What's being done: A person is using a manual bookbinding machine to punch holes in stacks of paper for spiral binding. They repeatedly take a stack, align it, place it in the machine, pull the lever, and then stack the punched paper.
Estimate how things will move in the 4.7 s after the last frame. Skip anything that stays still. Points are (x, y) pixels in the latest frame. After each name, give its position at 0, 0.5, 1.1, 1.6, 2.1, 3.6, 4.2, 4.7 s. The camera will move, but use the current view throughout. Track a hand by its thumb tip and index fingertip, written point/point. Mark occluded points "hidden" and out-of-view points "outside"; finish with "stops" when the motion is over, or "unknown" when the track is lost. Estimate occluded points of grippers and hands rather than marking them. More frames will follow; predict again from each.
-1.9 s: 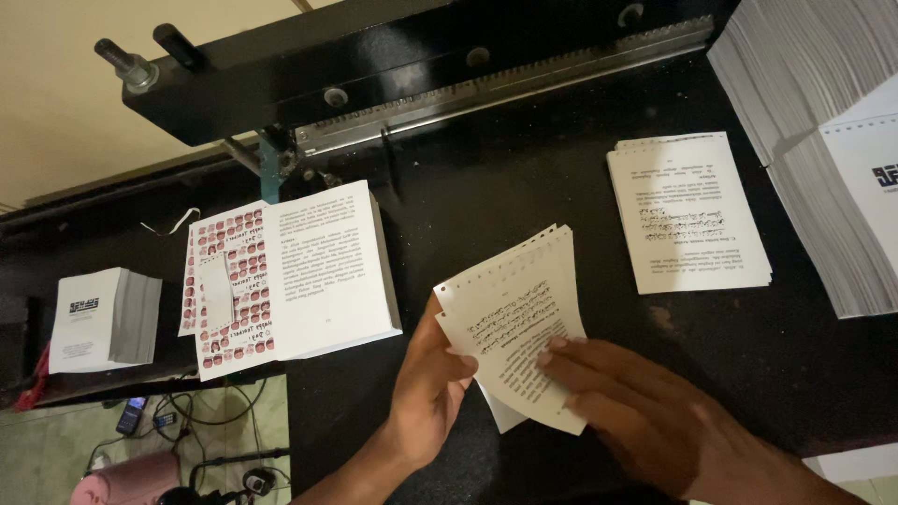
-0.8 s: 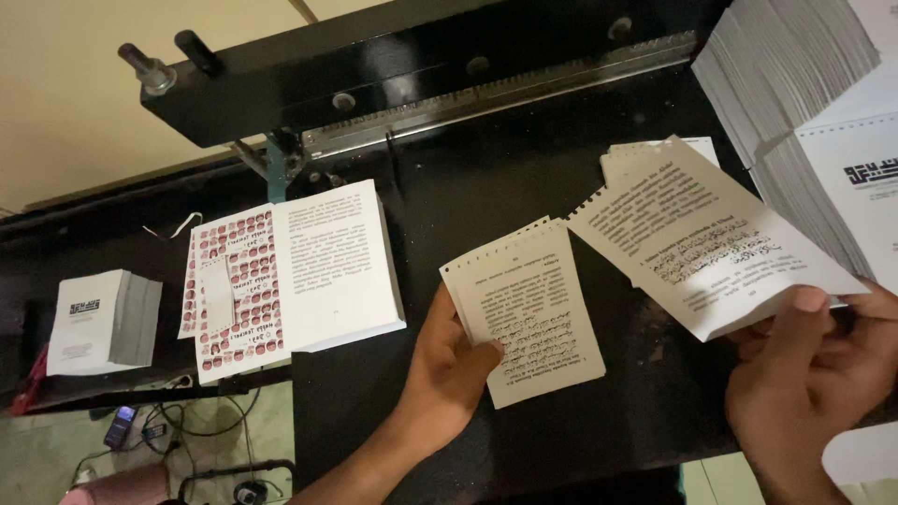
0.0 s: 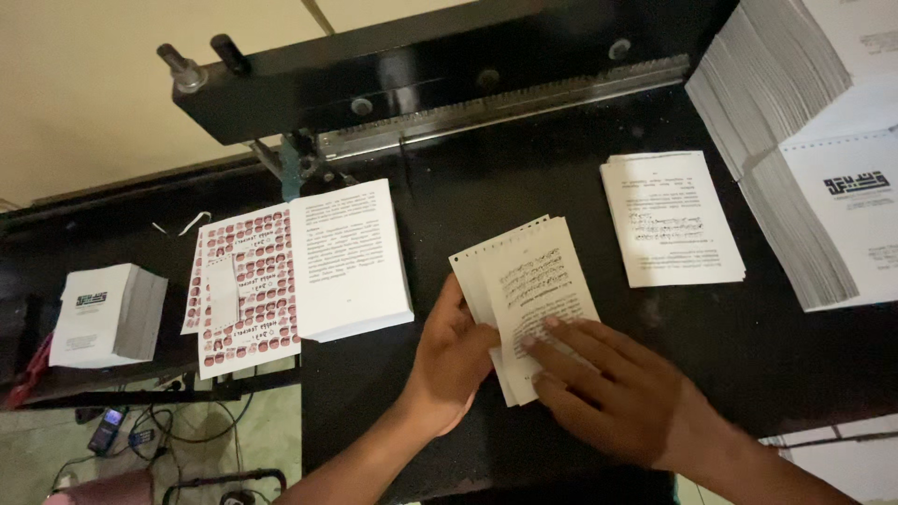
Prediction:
bundle of printed pages: (528, 309) (528, 307) (594, 286) (592, 308) (593, 322) (589, 279) (572, 290) (780, 165)
left hand: (509, 345)/(502, 282) (497, 309)/(501, 275) (509, 327)/(493, 272) (525, 346)/(517, 319) (535, 349)/(513, 287) (511, 328)/(486, 271) (511, 317)/(499, 283) (517, 322)/(508, 284)
right hand: (550, 404)/(545, 393) (526, 411)/(528, 381) (644, 303)/(643, 261) (632, 344)/(642, 297) (663, 369)/(651, 350) (633, 360)/(619, 317) (635, 356)/(618, 310) (835, 282)/(844, 242)

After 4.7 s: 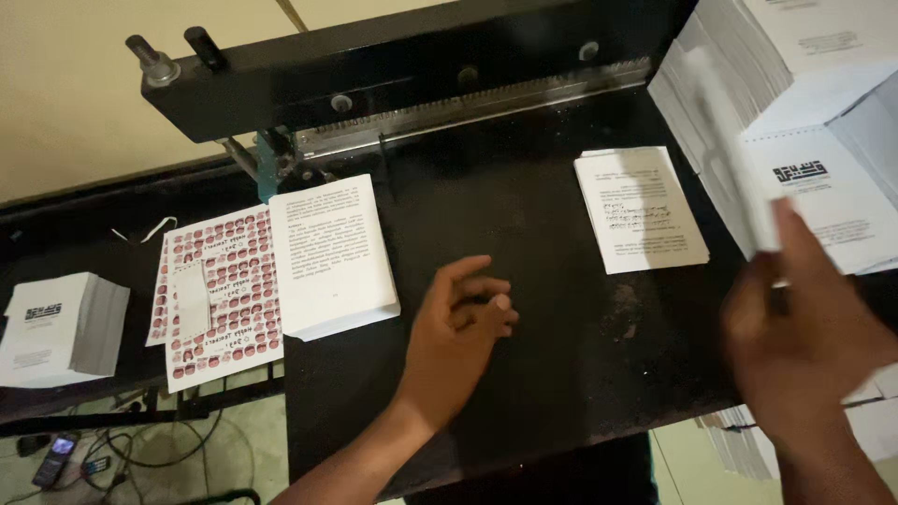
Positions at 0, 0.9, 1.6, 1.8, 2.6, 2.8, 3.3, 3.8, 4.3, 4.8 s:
bundle of printed pages: (732, 154) (636, 203) stops
bundle of printed pages: (333, 252) (333, 252) (333, 252) (333, 252) (321, 248) (317, 244) (476, 172) (506, 237) (499, 230) (521, 230)
left hand: (502, 306)/(491, 272) (512, 325)/(516, 292) (507, 352)/(529, 343) (512, 354)/(529, 343) (505, 348)/(523, 332) (511, 351)/(522, 334) (382, 263)/(435, 218) (506, 264)/(497, 235) (485, 256)/(463, 236) (483, 260)/(459, 232)
right hand: (786, 253)/(791, 217) (679, 306)/(633, 257) (342, 327)/(343, 317) (336, 310)/(327, 307) (360, 322)/(351, 309) (350, 318)/(358, 312) (572, 260)/(542, 231) (514, 282)/(526, 207) (510, 258)/(513, 218) (514, 263)/(511, 229)

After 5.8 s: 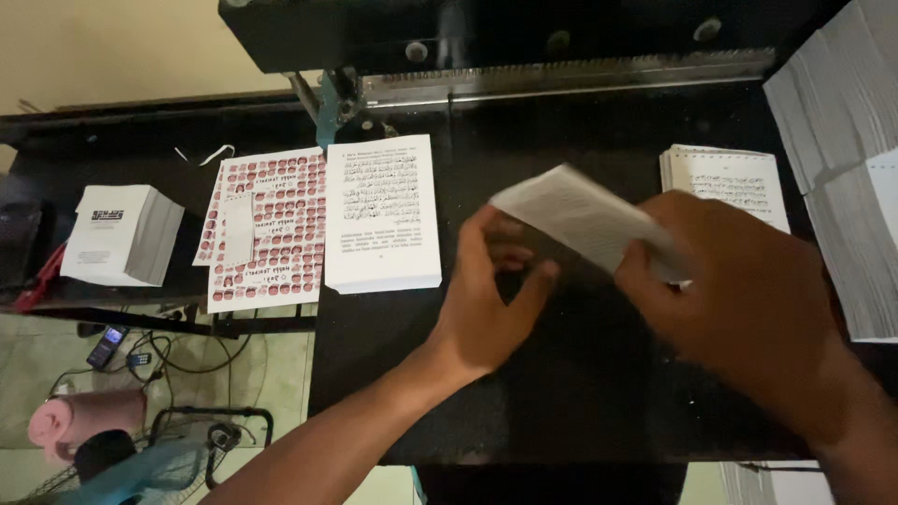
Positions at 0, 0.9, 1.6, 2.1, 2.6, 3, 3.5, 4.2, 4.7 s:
bundle of printed pages: (586, 222) (581, 203) (563, 258) (555, 259) (556, 227) (500, 145) (499, 132) (502, 125) (591, 253)
left hand: (551, 279)/(509, 216) (525, 270)/(502, 219) (549, 289)/(541, 252) (547, 287)/(537, 242) (529, 265)/(511, 238) (509, 258)/(489, 240) (518, 261)/(501, 235) (518, 259)/(507, 239) (560, 293)/(553, 271)
right hand: (641, 256)/(646, 246) (624, 249)/(649, 234) (585, 301)/(658, 193) (625, 282)/(673, 179) (605, 271)/(614, 228) (526, 170)/(548, 151) (521, 149)/(539, 131) (534, 153)/(551, 130) (650, 329)/(653, 277)

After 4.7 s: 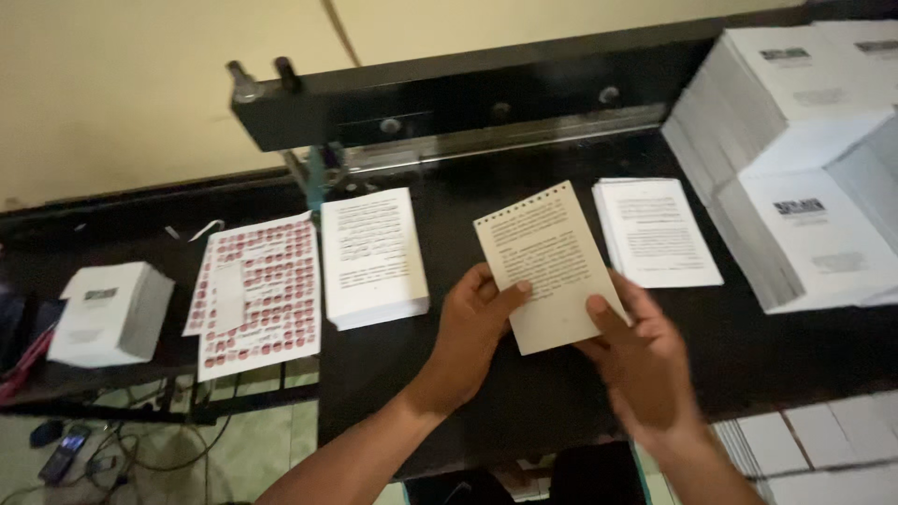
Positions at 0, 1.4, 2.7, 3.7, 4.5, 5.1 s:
bundle of printed pages: (550, 268) (658, 233) stops
bundle of printed pages: (373, 254) (373, 254) (514, 255) (423, 207) (368, 233) (454, 223)
left hand: (526, 292)/(519, 279) (536, 330)/(538, 329) (486, 273)/(482, 253) (414, 260)/(381, 188) (365, 278)/(310, 245) (435, 273)/(385, 223)
right hand: (597, 308)/(598, 275) (393, 316)/(382, 299) (567, 344)/(551, 304) (435, 253)/(435, 195) (339, 247)/(370, 229) (491, 249)/(479, 212)

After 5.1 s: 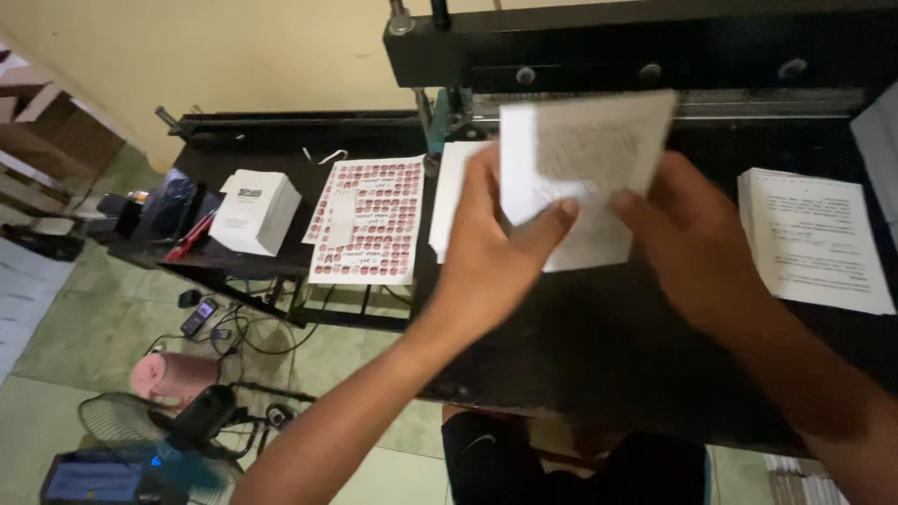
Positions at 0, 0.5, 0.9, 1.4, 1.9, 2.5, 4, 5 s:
bundle of printed pages: (582, 180) (684, 242) (683, 247) (647, 216) (592, 150) (590, 137) (707, 250) (816, 204)
left hand: (568, 213)/(525, 158) (658, 275)/(654, 248) (640, 286)/(639, 252) (640, 248)/(607, 228) (618, 235)/(578, 228) (624, 244)/(601, 224) (663, 274)/(666, 237) (638, 289)/(653, 267)
right hand: (623, 208)/(616, 170) (668, 287)/(692, 243) (665, 286)/(698, 234) (686, 251)/(696, 220) (619, 175)/(631, 161) (613, 160)/(616, 143) (731, 307)/(723, 275) (500, 267)/(481, 232)

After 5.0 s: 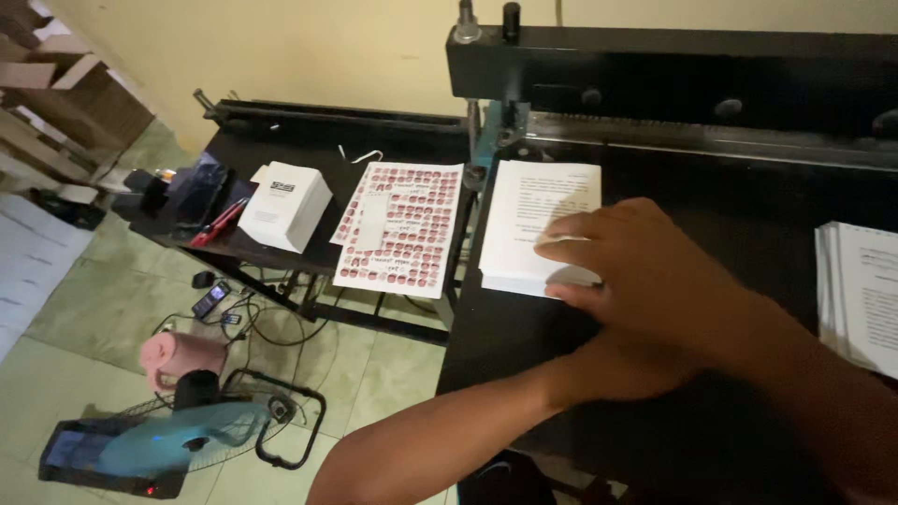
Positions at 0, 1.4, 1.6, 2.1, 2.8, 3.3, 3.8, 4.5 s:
bundle of printed pages: (542, 222) (578, 174) (740, 118) (732, 288) (746, 308) (746, 316) (756, 289) (747, 297)
left hand: (693, 337)/(711, 315) (696, 337)/(702, 337) (678, 265)/(717, 275) (725, 302)/(711, 251) (727, 329)/(722, 286) (723, 335)/(712, 300) (688, 298)/(667, 260) (724, 328)/(709, 292)
right hand: (559, 305)/(542, 265) (640, 203)/(625, 186) (870, 157)/(838, 153) (813, 341)/(871, 289) (729, 350)/(762, 313) (736, 351)/(765, 305) (814, 343)/(841, 335) (745, 332)/(792, 290)

